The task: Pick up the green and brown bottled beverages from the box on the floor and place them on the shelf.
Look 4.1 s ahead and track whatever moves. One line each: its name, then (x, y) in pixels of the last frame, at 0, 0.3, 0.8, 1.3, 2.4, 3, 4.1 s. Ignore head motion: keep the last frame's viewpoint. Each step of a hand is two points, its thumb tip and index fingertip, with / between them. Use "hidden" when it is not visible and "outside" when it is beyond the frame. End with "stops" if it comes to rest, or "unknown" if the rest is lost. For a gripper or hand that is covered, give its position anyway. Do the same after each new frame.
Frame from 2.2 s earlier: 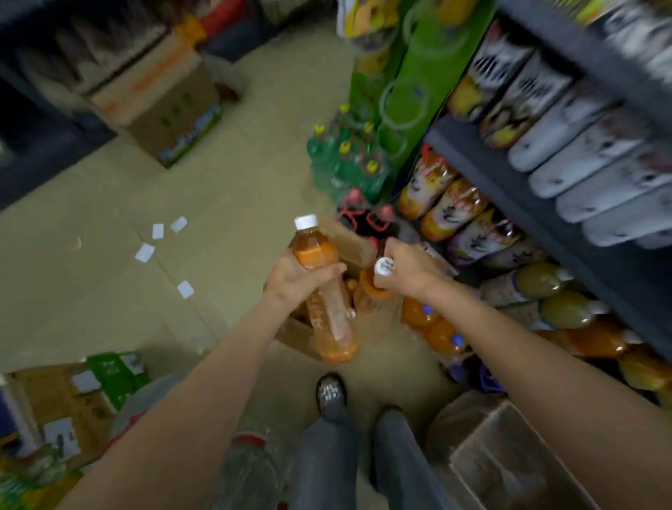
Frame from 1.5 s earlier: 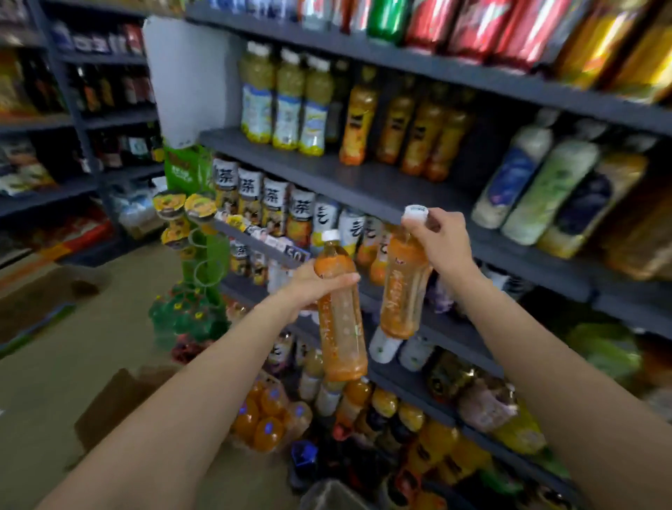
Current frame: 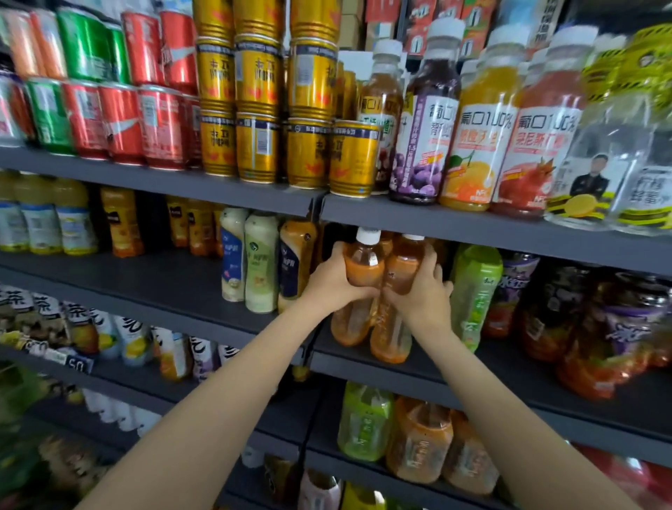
brown tea bottle with white cap: (357, 289) (361, 291) (379, 294) (409, 288) hidden hidden hidden
brown tea bottle with white cap: (397, 302) (419, 291) (431, 281) (441, 281) hidden hidden hidden
left hand: (381, 290)/(354, 245) (379, 286)/(351, 246) (387, 313)/(373, 274) (395, 298)/(381, 278) outside outside outside
right hand: (382, 285)/(428, 245) (407, 297)/(439, 290) (411, 320)/(448, 285) (428, 323)/(443, 280) outside outside outside

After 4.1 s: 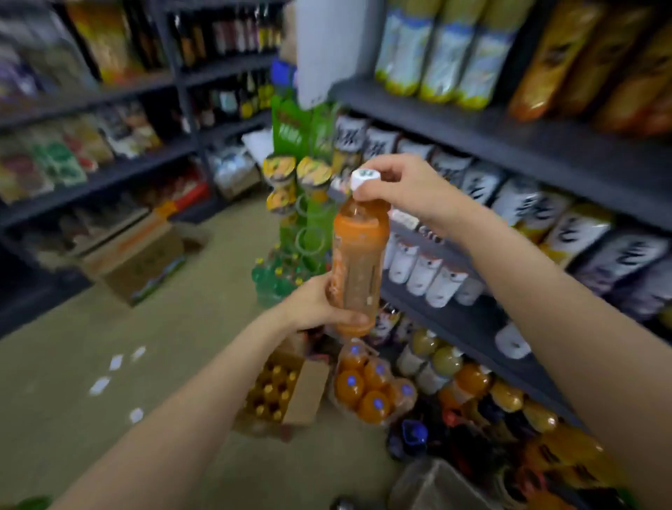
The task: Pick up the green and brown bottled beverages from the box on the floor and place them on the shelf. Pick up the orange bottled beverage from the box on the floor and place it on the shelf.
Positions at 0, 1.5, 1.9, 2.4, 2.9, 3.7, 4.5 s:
brown tea bottle with white cap: (359, 258) outside outside outside hidden hidden hidden
orange juice bottle with yellow cap: hidden hidden hidden hidden hidden (252, 361) (264, 382)
left hand: (360, 326)/(358, 293) outside outside outside (520, 378)/(498, 350) (187, 411)/(181, 409) (246, 382)/(245, 371)
right hand: (354, 198)/(355, 196) outside outside outside (582, 343)/(575, 314) (296, 355)/(296, 355) (271, 386)/(267, 377)

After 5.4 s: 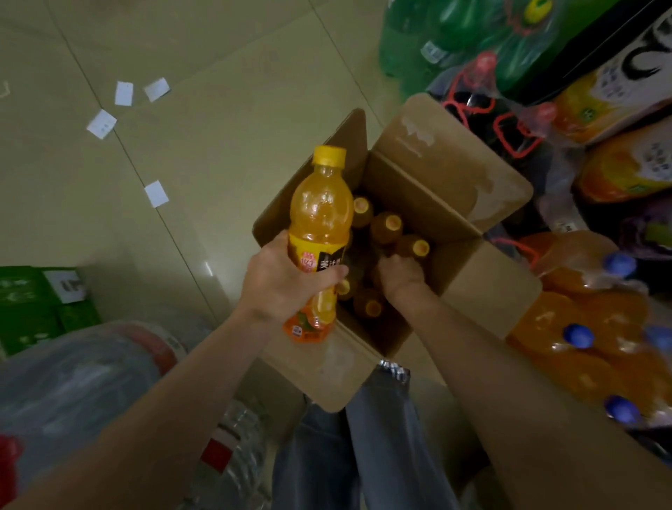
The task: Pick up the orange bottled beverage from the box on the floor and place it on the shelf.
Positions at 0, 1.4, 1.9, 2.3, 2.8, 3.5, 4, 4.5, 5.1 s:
orange juice bottle with yellow cap: (415, 249) (415, 249) (415, 249) (415, 249) (415, 249) (415, 249) (415, 249) (410, 249) (381, 253)

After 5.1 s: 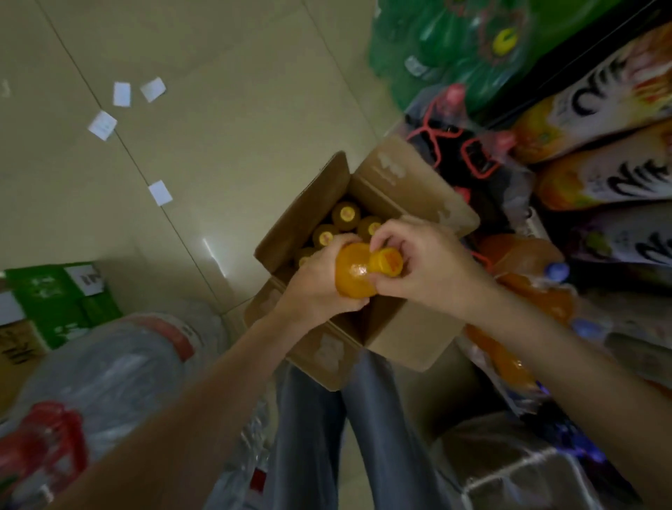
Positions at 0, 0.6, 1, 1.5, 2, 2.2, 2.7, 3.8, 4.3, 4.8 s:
orange juice bottle with yellow cap: (359, 269) (319, 244) (509, 157) hidden hidden hidden hidden hidden hidden hidden
orange juice bottle with yellow cap: (370, 228) (364, 239) (505, 271) hidden hidden hidden hidden hidden hidden hidden
left hand: (372, 303)/(358, 239) (338, 263)/(316, 221) (500, 229)/(407, 87) unknown
right hand: (365, 281)/(365, 253) (370, 256)/(358, 229) (549, 269)/(545, 205) unknown

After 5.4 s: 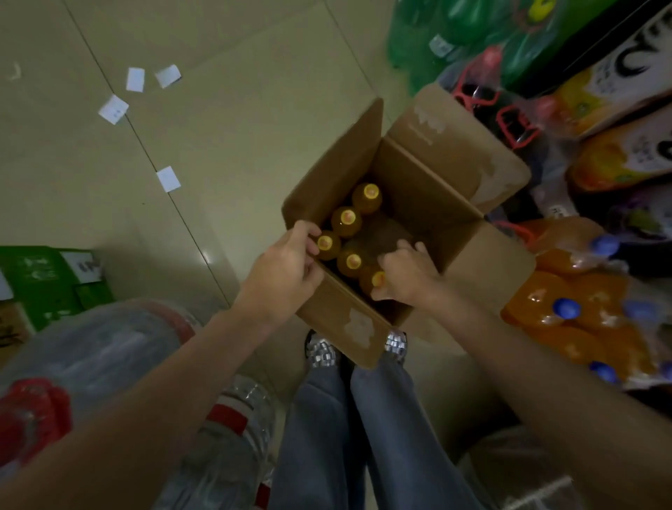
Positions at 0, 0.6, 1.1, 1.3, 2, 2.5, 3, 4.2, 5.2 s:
orange juice bottle with yellow cap: (374, 280) (322, 185) (318, 185) (325, 197) hidden hidden hidden hidden hidden
left hand: (322, 263)/(323, 228) (349, 211)/(312, 164) (344, 211)/(308, 162) (347, 222)/(311, 171) unknown
right hand: (371, 290)/(383, 273) (357, 261)/(359, 241) (357, 257)/(346, 241) (354, 261)/(348, 249) unknown

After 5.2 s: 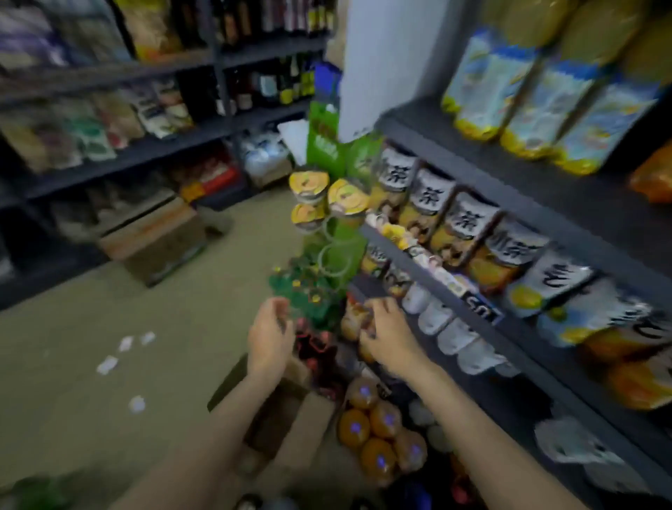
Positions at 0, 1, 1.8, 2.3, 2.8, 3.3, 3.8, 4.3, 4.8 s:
orange juice bottle with yellow cap: hidden (246, 407) (229, 393) (229, 356) (399, 200) outside outside outside outside
orange juice bottle with yellow cap: (259, 391) (259, 391) (259, 386) (263, 361) (494, 217) outside outside outside outside
left hand: (286, 321)/(285, 310) (234, 421)/(238, 407) (245, 400)/(229, 385) (253, 361)/(237, 340) (437, 234)/(419, 154) outside outside outside outside
right hand: (362, 322)/(366, 299) (254, 415)/(249, 410) (261, 400)/(256, 385) (263, 356)/(268, 348) (541, 149)/(572, 134) outside outside outside outside

